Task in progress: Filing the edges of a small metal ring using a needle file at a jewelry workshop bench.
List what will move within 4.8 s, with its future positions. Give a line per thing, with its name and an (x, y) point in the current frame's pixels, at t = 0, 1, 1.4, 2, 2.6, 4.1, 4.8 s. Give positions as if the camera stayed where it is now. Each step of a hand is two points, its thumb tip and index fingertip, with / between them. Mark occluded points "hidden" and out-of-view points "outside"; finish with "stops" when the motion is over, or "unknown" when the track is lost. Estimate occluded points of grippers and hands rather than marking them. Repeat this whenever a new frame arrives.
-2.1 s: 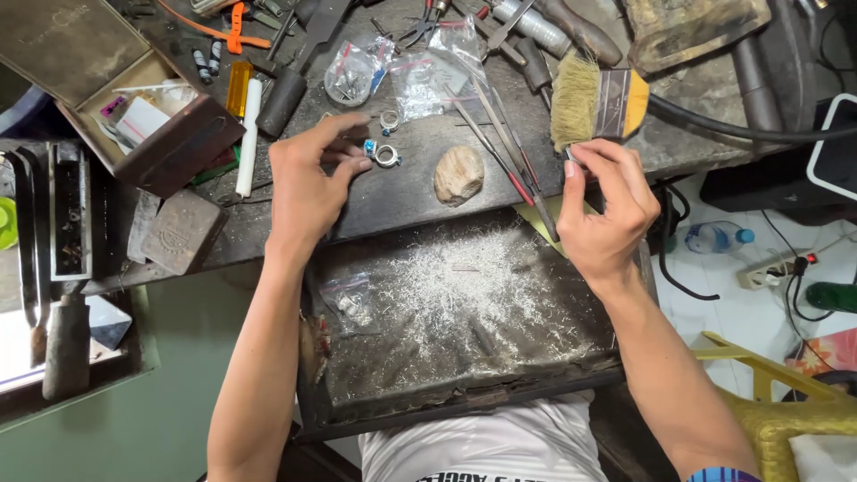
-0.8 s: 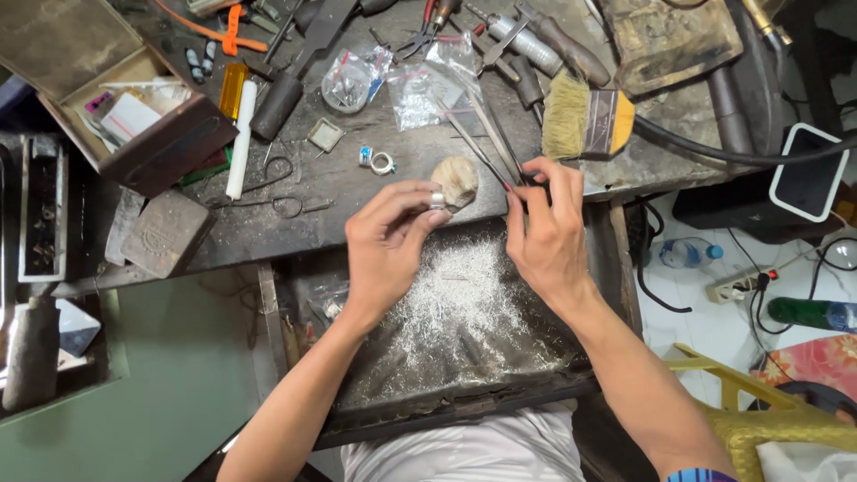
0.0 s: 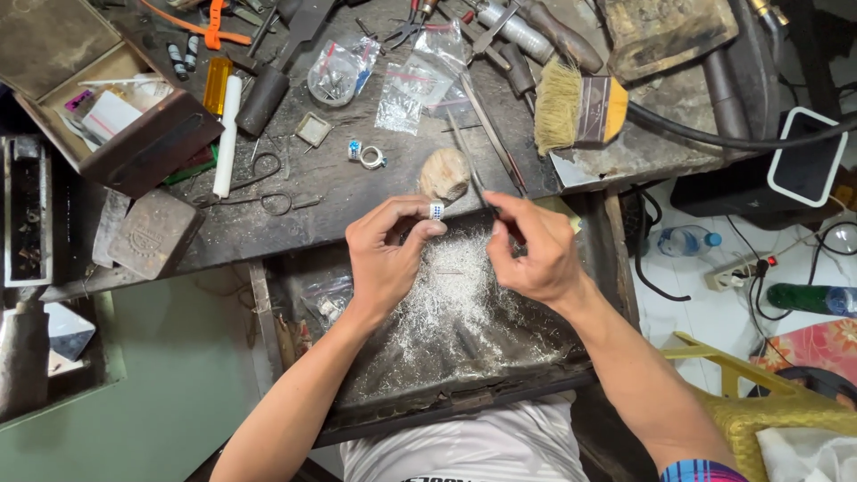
silver ring with blue stone: (437, 212) (435, 213) (431, 210) (433, 211) (425, 205) (447, 152) (460, 156)
thin steel needle file: (497, 138) (497, 138) (497, 138) (497, 138) (497, 138) hidden (503, 199)
flat steel file with dark handle: (498, 145) (495, 159) (487, 167) (497, 154) (497, 165) stops
red-handled needle file: (473, 170) (516, 147) stops
left hand: (444, 220)/(435, 215) (444, 225)/(439, 218) (439, 224)/(423, 197) (439, 223)/(437, 204) (431, 215)/(426, 207) (452, 165)/(447, 122) (462, 155)/(461, 139)
right hand: (500, 224)/(485, 204) (498, 201)/(518, 188) (504, 205)/(506, 193) (530, 197)/(525, 165) (515, 200)/(522, 168) (548, 223)/(529, 203) (536, 226)/(522, 214)

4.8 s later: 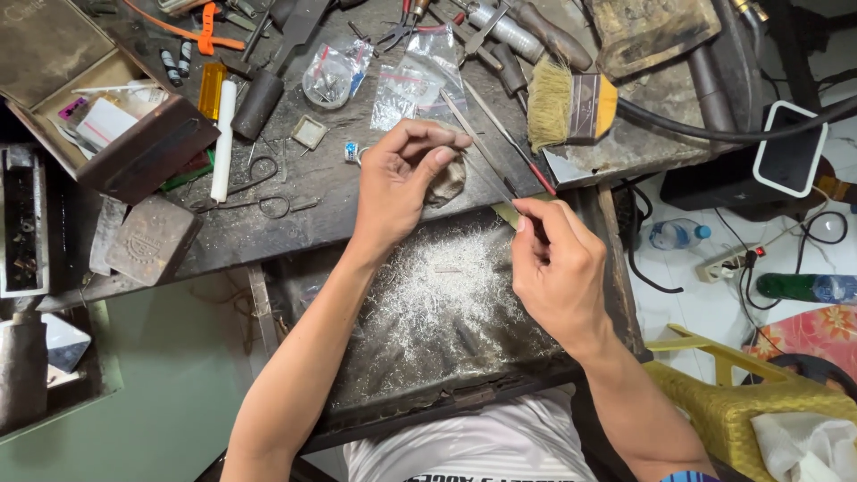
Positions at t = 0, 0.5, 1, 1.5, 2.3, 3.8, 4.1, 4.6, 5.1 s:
thin steel needle file: (498, 191) (494, 195) (463, 165) (455, 165) (469, 179) (465, 169) (462, 166) (465, 172) (480, 193)
left hand: (456, 150)/(455, 135) (456, 156)/(456, 142) (446, 155)/(448, 155) (448, 158)/(443, 159) stops
right hand: (530, 218)/(517, 207) (521, 217)/(508, 206) (487, 186)/(469, 178) (474, 183)/(458, 178) (474, 186)/(459, 183) (481, 182)/(458, 174) (479, 177)/(461, 173) (472, 181)/(457, 179) (495, 209)/(479, 202)

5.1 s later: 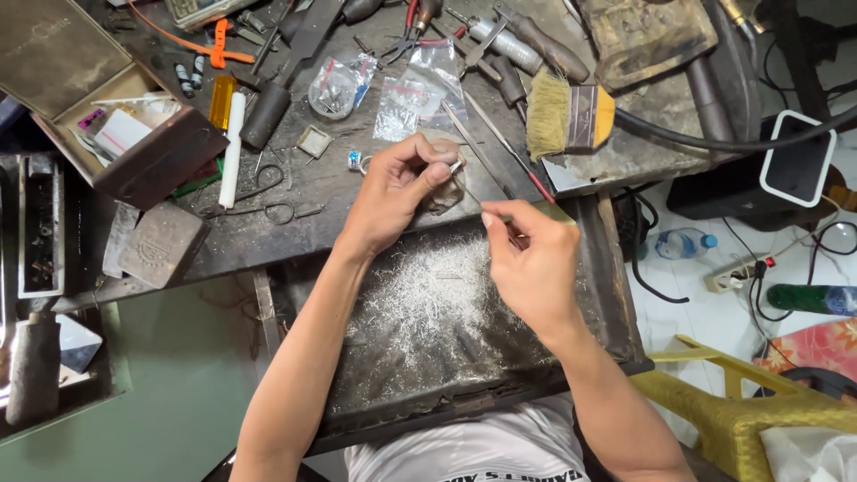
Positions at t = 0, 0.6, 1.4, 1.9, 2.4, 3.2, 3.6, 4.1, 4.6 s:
thin steel needle file: (477, 202) (460, 173) (460, 177) (477, 205) (476, 190) (474, 188) (467, 178) (462, 173) (480, 202)
right hand: (493, 217)/(477, 211) (471, 184)/(458, 179) (468, 186)/(456, 183) (489, 218)/(472, 214) (485, 207)/(471, 202) (484, 202)/(470, 197) (483, 195)/(467, 186) (476, 191)/(459, 186) (497, 223)/(480, 219)

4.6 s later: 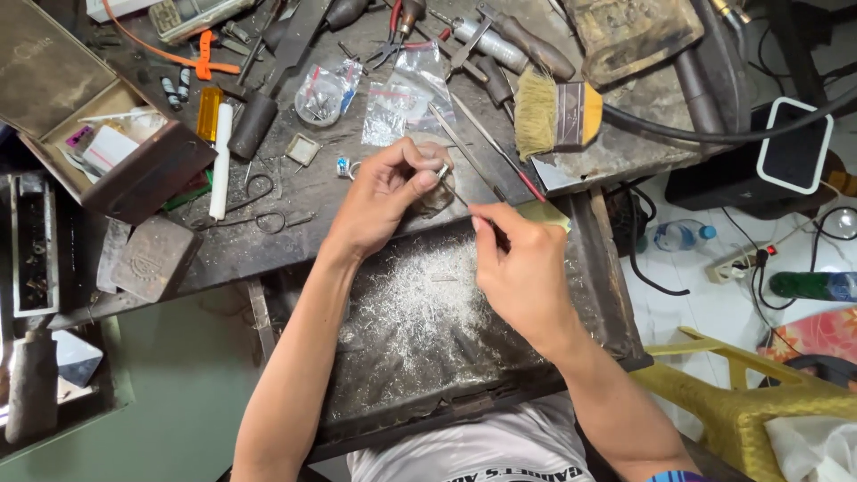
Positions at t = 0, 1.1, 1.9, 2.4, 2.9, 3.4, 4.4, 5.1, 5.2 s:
thin steel needle file: (466, 205) (466, 205) (469, 205) (455, 183) (455, 189) (468, 210) (458, 185) stops
right hand: (484, 225)/(467, 221) (483, 223)/(463, 216) (486, 223)/(468, 216) (470, 192)/(453, 186) (467, 198)/(449, 192) (483, 224)/(467, 221) (469, 191)/(455, 186) (468, 196)/(455, 194) (461, 191)/(449, 189)

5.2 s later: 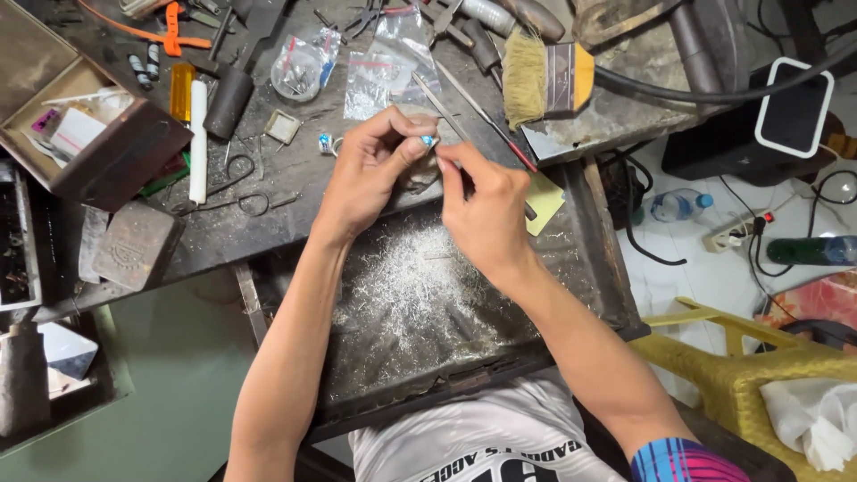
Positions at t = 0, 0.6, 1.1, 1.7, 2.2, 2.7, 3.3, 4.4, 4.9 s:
thin steel needle file: (437, 151) (457, 175) (444, 157) (449, 173) (459, 175) (447, 152) (454, 171) (443, 162) (472, 188)
left hand: (426, 138)/(420, 141) (424, 138)/(420, 143) (425, 137)/(421, 140) (426, 139)/(420, 142) (428, 137)/(421, 140) (425, 138)/(419, 143) (426, 139)/(420, 142) (426, 140)/(422, 142) (417, 130)/(419, 112)
right hand: (445, 161)/(433, 159) (472, 191)/(456, 186) (458, 162)/(439, 159) (460, 183)/(448, 178) (474, 188)/(458, 183) (458, 161)/(444, 155) (466, 183)/(453, 180) (453, 173)/(440, 172) (497, 214)/(479, 197)

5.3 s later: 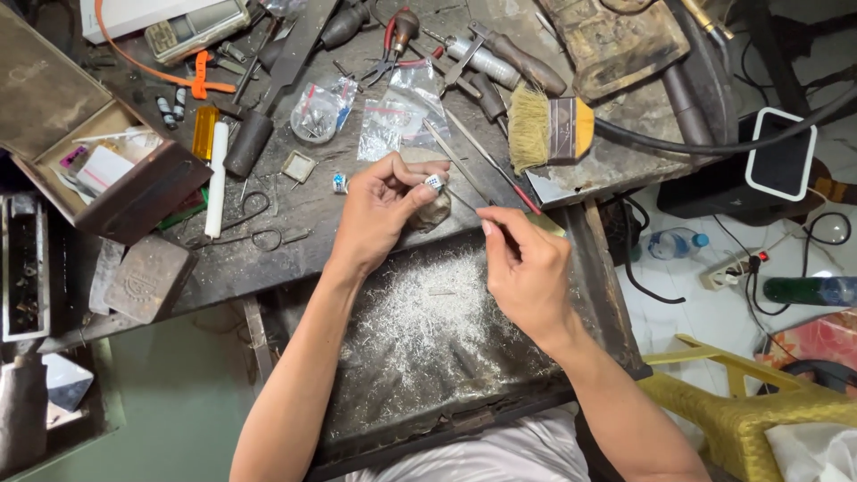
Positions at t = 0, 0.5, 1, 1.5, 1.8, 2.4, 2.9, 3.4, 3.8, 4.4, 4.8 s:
thin steel needle file: (474, 210) (461, 216) (466, 227) (461, 210) (470, 223) (447, 193) (464, 219) (453, 199) (450, 196) (469, 226) (468, 220)
left hand: (437, 186)/(420, 187) (437, 188)/(439, 181) (435, 187)/(430, 191) stops
right hand: (492, 224)/(474, 215) (476, 230)/(458, 221) (484, 246)/(466, 237) (473, 223)/(459, 219) (488, 242)/(471, 236) (457, 205)/(442, 202) (483, 238)/(466, 234) (465, 209)/(448, 207) (461, 205)/(447, 201) (485, 246)/(468, 238) (480, 236)/(465, 230)

